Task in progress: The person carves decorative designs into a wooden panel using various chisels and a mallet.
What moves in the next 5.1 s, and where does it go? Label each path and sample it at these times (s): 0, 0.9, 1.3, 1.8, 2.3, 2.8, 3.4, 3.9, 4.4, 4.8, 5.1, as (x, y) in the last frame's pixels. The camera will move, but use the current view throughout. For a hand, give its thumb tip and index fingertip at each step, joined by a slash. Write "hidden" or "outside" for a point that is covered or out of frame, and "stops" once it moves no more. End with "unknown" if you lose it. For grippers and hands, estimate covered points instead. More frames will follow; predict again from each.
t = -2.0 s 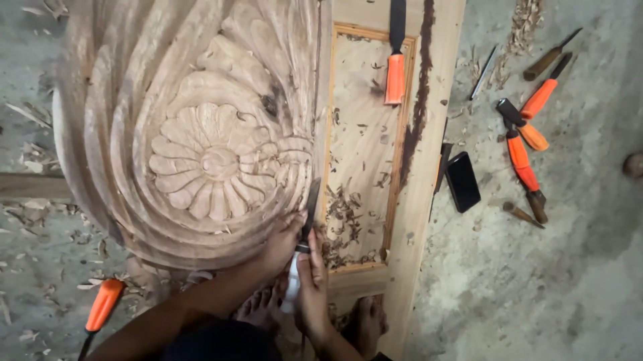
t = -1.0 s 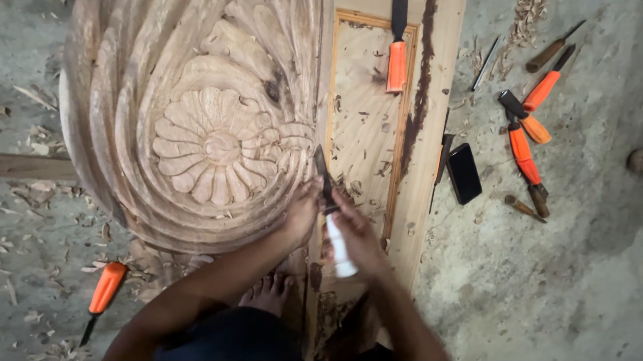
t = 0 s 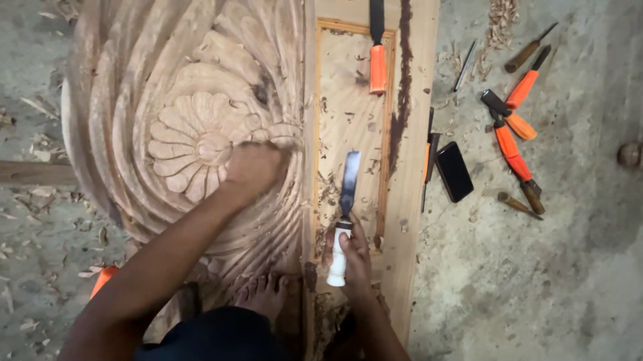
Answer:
white-handled flat chisel: (345, 221) (340, 91) (351, 99) (361, 109) (333, 121) (353, 220) (320, 214) (320, 216) (321, 213) (333, 195) (326, 205)
left hand: (289, 154)/(285, 149) (356, 100)/(354, 90) (368, 111)/(365, 97) (373, 125)/(366, 117) (347, 138)/(347, 123) (333, 191)/(342, 196) (316, 188)/(324, 189) (316, 187)/(325, 186) (315, 185)/(322, 185) (314, 169)/(322, 172) (296, 180)/(306, 185)
right hand: (342, 235)/(345, 209) (380, 225)/(369, 212) (374, 224)/(365, 212) (374, 218)/(366, 207) (370, 200)/(367, 188) (338, 245)/(351, 220) (316, 236)/(331, 211) (316, 237)/(331, 210) (317, 233)/(332, 205) (340, 201)/(342, 175) (338, 222)/(327, 195)

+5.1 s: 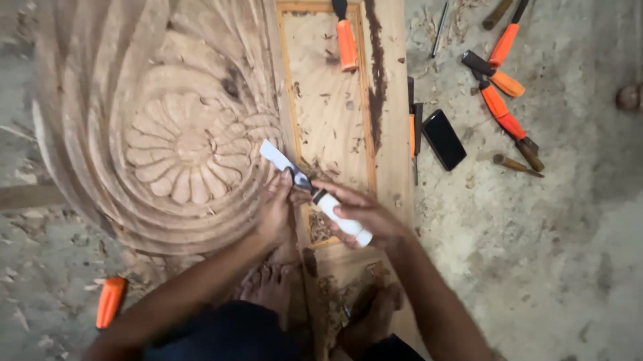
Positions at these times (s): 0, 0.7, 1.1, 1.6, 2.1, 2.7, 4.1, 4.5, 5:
white-handled flat chisel: (316, 195) (332, 209) (332, 212) (313, 235) (307, 228) (316, 241) (293, 243) (307, 236) (338, 215)
left hand: (285, 171)/(296, 175) (273, 144)/(273, 111) (265, 203)/(269, 205) (304, 207)/(296, 214) (292, 198)/(287, 205) (308, 218)/(301, 219) (288, 217)/(298, 217) (286, 214)/(293, 214) (264, 240)/(284, 242)
right hand: (328, 213)/(316, 184) (321, 234)/(334, 207) (320, 237)/(335, 209) (327, 249)/(312, 249) (317, 245)/(305, 229) (332, 257)/(317, 255) (289, 273)/(304, 236) (309, 264)/(310, 235) (331, 238)/(341, 211)

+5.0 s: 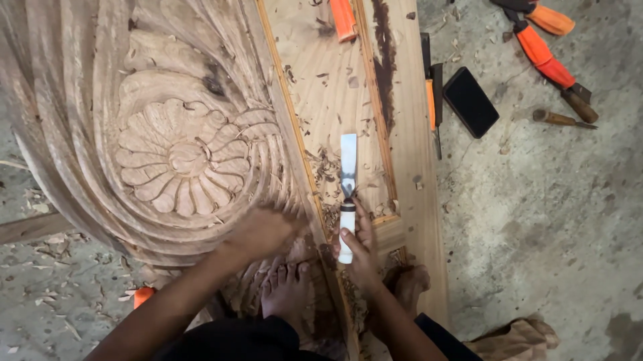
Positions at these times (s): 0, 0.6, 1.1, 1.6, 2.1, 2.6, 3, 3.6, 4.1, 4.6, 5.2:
white-handled flat chisel: (348, 203) (343, 206) (326, 230) (291, 264) (295, 260) (294, 257) (291, 262) (330, 238) (328, 242) (318, 237) (336, 223)
left hand: (271, 231)/(293, 231) (289, 227)/(304, 194) (282, 223)/(292, 215) (296, 234)/(283, 231) (302, 223)/(285, 231) (303, 224)/(291, 225) (293, 227)/(286, 230) (293, 233)/(307, 208) (288, 220)/(306, 188) (288, 227)/(293, 191) (274, 220)/(293, 187)
right hand: (340, 228)/(351, 197) (334, 233)/(348, 200) (317, 251)/(328, 228) (297, 272)/(284, 258) (304, 266)/(288, 249) (300, 265)/(287, 248) (295, 272)/(288, 252) (332, 252)/(330, 228) (325, 257)/(323, 231) (309, 255)/(313, 228) (326, 239)/(339, 213)

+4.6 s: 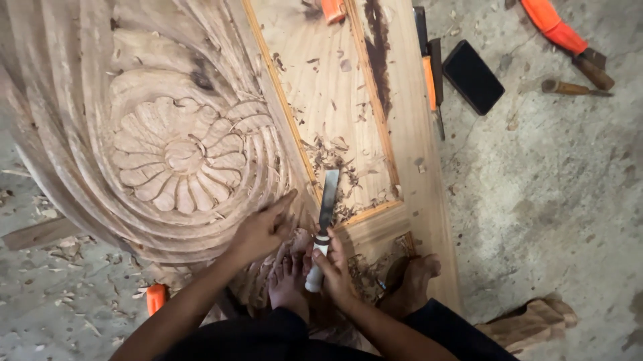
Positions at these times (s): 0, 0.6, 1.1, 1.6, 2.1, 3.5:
white-handled flat chisel: (323, 235) (339, 218) (340, 214) (338, 198) (328, 158) (331, 79)
left hand: (290, 226)/(293, 190) (278, 220)/(293, 186) (279, 229)/(269, 217) (260, 175)/(245, 134) (278, 208)/(273, 180) (205, 167)/(200, 121)
right hand: (315, 252)/(318, 226) (329, 235)/(342, 209) (328, 231)/(342, 204) (322, 214)/(333, 188) (306, 181)/(324, 145) (313, 102)/(317, 92)

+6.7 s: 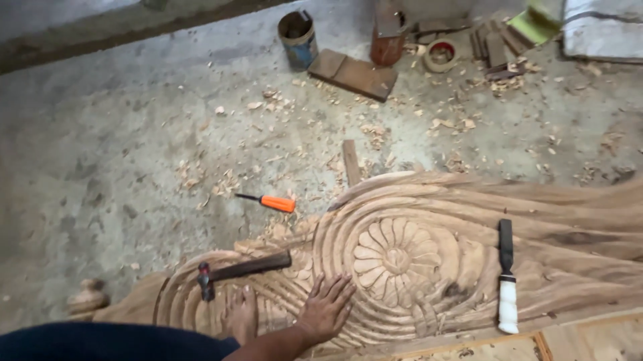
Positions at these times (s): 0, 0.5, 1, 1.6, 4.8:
white-handled flat chisel: (507, 277) (507, 277) (507, 277) (525, 285) (550, 297)
left hand: (349, 309)/(353, 286) (354, 309)/(356, 285) (352, 308)/(357, 285) (358, 321)/(361, 296) outside

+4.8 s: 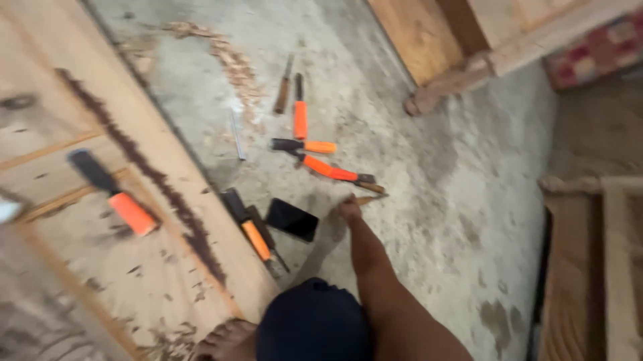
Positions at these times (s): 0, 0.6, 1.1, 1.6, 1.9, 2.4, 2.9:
narrow wooden-handled gouge: (365, 201) (322, 235) (213, 323) outside outside outside outside
left hand: (263, 353)/(250, 347) outside outside outside outside outside outside
right hand: (341, 204)/(347, 198) outside outside outside outside outside outside

